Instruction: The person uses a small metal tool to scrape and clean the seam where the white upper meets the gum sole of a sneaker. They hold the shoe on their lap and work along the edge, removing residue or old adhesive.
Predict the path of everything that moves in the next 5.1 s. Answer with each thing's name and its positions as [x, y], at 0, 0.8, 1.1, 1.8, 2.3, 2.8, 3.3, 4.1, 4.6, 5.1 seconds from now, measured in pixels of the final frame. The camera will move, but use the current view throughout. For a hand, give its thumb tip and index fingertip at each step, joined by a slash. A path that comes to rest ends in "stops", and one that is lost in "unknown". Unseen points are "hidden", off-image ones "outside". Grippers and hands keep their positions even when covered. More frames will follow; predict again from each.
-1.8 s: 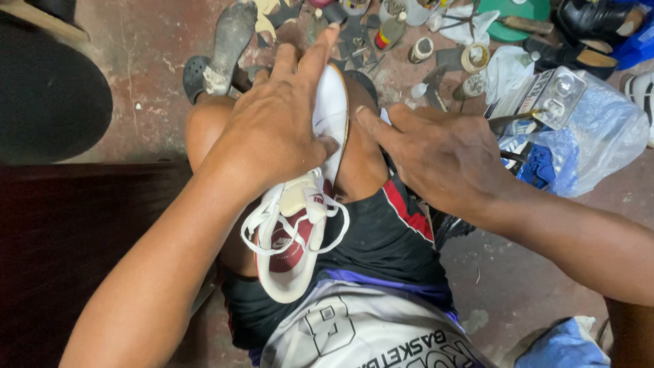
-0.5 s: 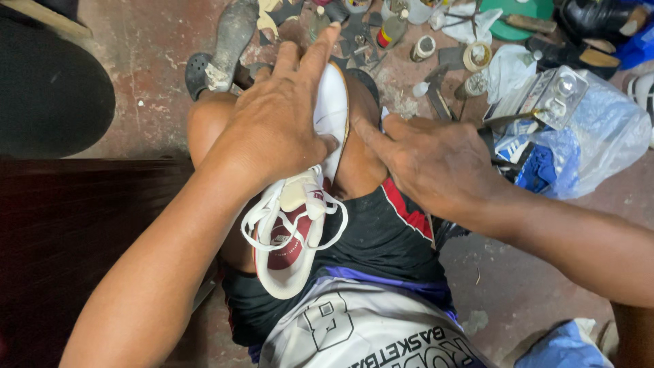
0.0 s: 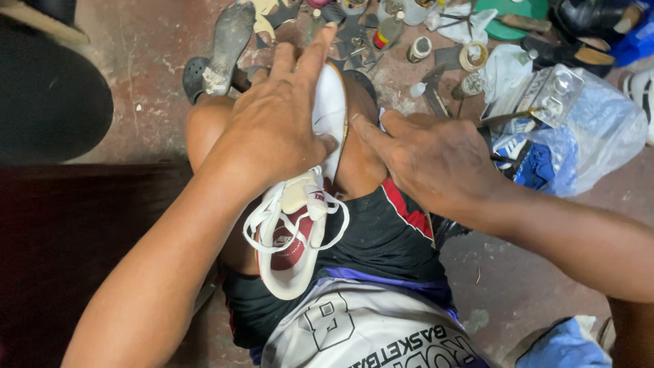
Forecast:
white Nike sneaker with gum sole: [305, 185] [300, 183] [300, 182] [304, 185] [307, 173] [296, 179] [298, 173] stops
small metal scraping tool: hidden hidden hidden hidden [346, 117] [324, 124] [325, 119] [330, 128] [328, 116] [327, 114]
left hand: [324, 148]/[324, 22] [322, 150]/[322, 24] [320, 149]/[324, 22] [321, 148]/[326, 20] [321, 143]/[299, 5] [308, 149]/[262, 17] [308, 144]/[263, 12] [311, 145]/[272, 13] stops
right hand: [392, 155]/[362, 118] [392, 156]/[360, 116] [393, 161]/[359, 113] [394, 149]/[360, 111] [386, 142]/[365, 117] [363, 153]/[333, 113] [367, 143]/[339, 115] [372, 148]/[340, 117] [375, 143]/[344, 110] [368, 136]/[340, 107]

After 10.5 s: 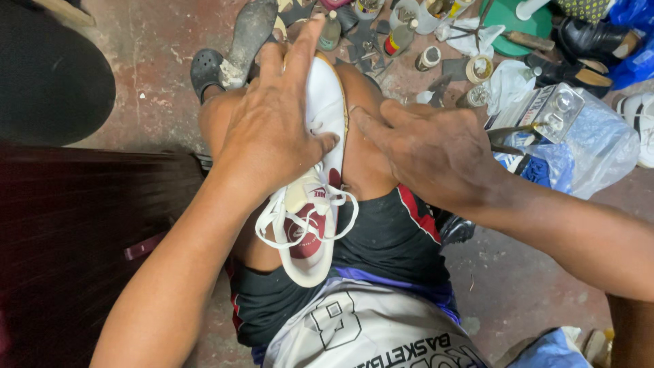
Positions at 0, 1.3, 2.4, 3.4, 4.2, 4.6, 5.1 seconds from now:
white Nike sneaker with gum sole: [317, 174] [308, 172] [320, 160] [327, 160] [317, 161] [316, 159] [321, 167]
small metal scraping tool: hidden hidden [364, 135] [426, 105] [404, 105] [379, 116] hidden
left hand: [329, 145]/[312, 14] [327, 149]/[308, 9] [335, 128]/[276, 10] [336, 136]/[262, 26] [334, 140]/[251, 11] [327, 137]/outside [329, 135]/[262, 6]
right hand: [392, 146]/[361, 113] [403, 144]/[380, 123] [363, 140]/[365, 129] [406, 115]/[402, 119] [384, 114]/[378, 117] [387, 126]/[381, 101] [391, 147]/[369, 107]

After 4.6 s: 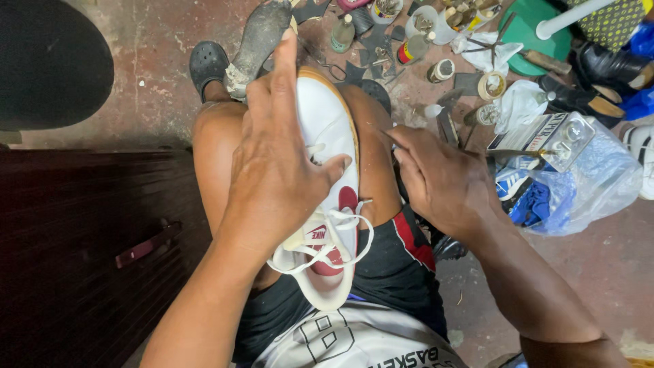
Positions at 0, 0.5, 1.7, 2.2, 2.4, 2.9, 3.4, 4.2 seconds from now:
white Nike sneaker with gum sole: [329, 192] [333, 198] [344, 198] [349, 197] [353, 199] [349, 199] [350, 200] [354, 201]
left hand: [340, 165]/[281, 28] [342, 162]/[290, 34] [356, 158]/[313, 36] [356, 160]/[326, 32] [359, 160]/[330, 33] [356, 162]/[326, 36] [358, 164]/[326, 37] [362, 165]/[339, 37]
right hand: [401, 157]/[398, 132] [403, 179]/[386, 138] [409, 190]/[385, 151] [418, 200]/[390, 143] [422, 196]/[389, 146] [415, 202]/[391, 145] [413, 200]/[386, 141] [412, 205]/[393, 147]

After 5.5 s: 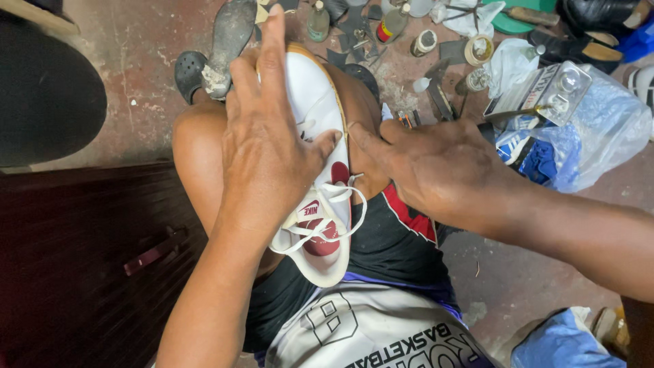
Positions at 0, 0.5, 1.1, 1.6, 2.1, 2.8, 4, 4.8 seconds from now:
white Nike sneaker with gum sole: [323, 174] [323, 175] [323, 173] [322, 176] [315, 171] [320, 174] [300, 183] [296, 169]
small metal scraping tool: hidden hidden hidden hidden hidden [490, 90] [380, 110] [392, 116]
left hand: [331, 140]/[265, 7] [334, 141]/[276, 8] [332, 143]/[274, 9] [334, 141]/[273, 6] [331, 144]/[275, 4] [335, 149]/[281, 9] [321, 161]/[232, 34] [269, 115]/[256, 101]
right hand: [392, 178]/[358, 128] [390, 176]/[358, 116] [390, 180]/[360, 127] [389, 177]/[357, 128] [396, 147]/[356, 131] [366, 155]/[391, 136] [387, 117]/[387, 141] [395, 127]/[375, 122]

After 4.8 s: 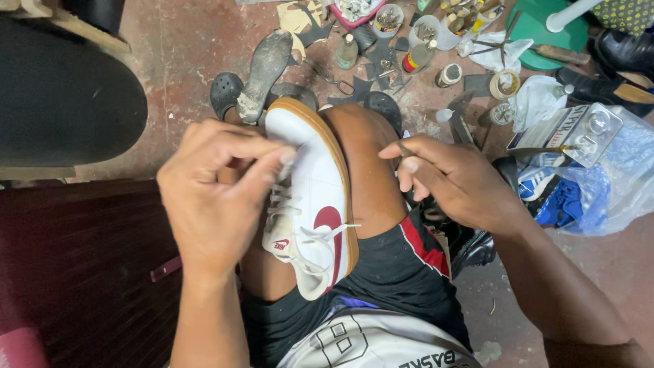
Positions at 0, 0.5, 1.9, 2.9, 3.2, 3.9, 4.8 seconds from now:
left hand: [287, 154]/[276, 143] [241, 149]/[219, 162] [198, 151]/[198, 165] [204, 148]/[200, 168] [258, 158]/[215, 114] [324, 166]/[250, 86] [306, 169]/[242, 73]
right hand: [408, 163]/[389, 156] [409, 158]/[400, 156] [420, 168]/[405, 157] [416, 163]/[403, 156] [418, 157]/[404, 147] [416, 166]/[412, 158] [357, 181]/[340, 154]

